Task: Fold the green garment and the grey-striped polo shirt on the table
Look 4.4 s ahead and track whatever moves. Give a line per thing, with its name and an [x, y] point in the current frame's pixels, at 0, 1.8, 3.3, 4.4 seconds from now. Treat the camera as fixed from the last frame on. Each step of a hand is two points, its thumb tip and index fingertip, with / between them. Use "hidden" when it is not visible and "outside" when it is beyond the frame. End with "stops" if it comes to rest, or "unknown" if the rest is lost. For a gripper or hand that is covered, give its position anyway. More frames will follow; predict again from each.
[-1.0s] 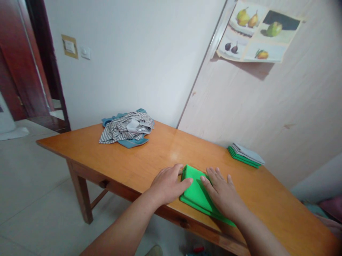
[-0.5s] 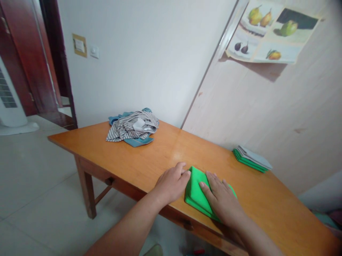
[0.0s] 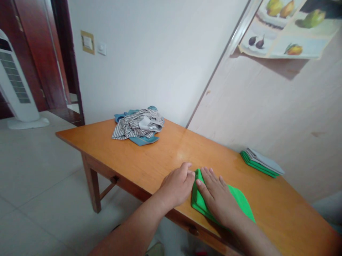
bright green folded garment: [220, 201] [220, 201] [238, 232] [324, 226]
left hand: [192, 172]/[192, 165] [246, 210]/[234, 187] [251, 225]/[226, 202] [229, 178]/[219, 175]
right hand: [197, 183]/[201, 171] [257, 196]/[242, 187] outside/[229, 255] [339, 247]/[337, 241]

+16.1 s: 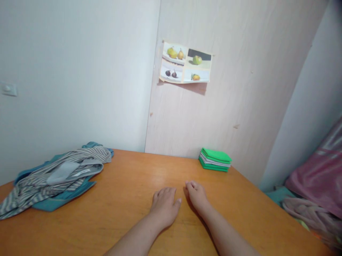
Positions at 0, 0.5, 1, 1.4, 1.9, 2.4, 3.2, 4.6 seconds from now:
grey-striped polo shirt: [61, 175] [61, 175] [61, 175] [61, 175] [61, 175] [74, 171] [123, 186] [147, 199]
left hand: [179, 199]/[177, 193] [176, 197]/[175, 190] [175, 194]/[173, 187] [159, 177]/[156, 173] [102, 165]/[92, 159] [76, 180]/[63, 178] [161, 182]/[163, 180] [132, 173]/[133, 174]
right hand: [187, 182]/[189, 192] [183, 185]/[187, 195] [183, 185]/[188, 196] [183, 186]/[189, 196] [183, 187]/[188, 196] [183, 190]/[188, 197] [183, 189]/[187, 197] [187, 186]/[187, 190]

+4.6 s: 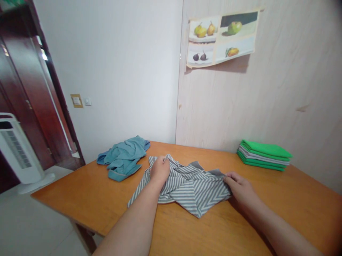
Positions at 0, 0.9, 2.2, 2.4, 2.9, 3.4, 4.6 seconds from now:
grey-striped polo shirt: [181, 185] [176, 185] [182, 192] [181, 191] [181, 194] [181, 194] [187, 201]
left hand: [167, 160]/[167, 161] [186, 181]/[191, 171] [178, 175]/[181, 177] [182, 176]/[185, 178] [191, 183]/[193, 181] [190, 185]/[192, 184] [203, 185]/[202, 187]
right hand: [224, 178]/[223, 183] [205, 204]/[197, 189] [216, 190]/[213, 183] [206, 199]/[200, 185] [204, 196]/[200, 198] [206, 193]/[201, 185] [205, 189]/[206, 192]

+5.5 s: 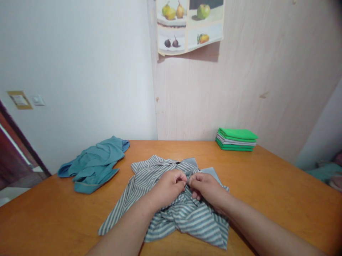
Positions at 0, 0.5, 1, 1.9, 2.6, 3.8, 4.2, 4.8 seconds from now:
left hand: [184, 184]/[187, 186] [184, 184]/[188, 183] [183, 186]/[185, 180] [183, 184]/[184, 187] [186, 179]/[186, 181] [187, 183]/[192, 187] [187, 179]/[188, 179] [186, 186]/[191, 180]

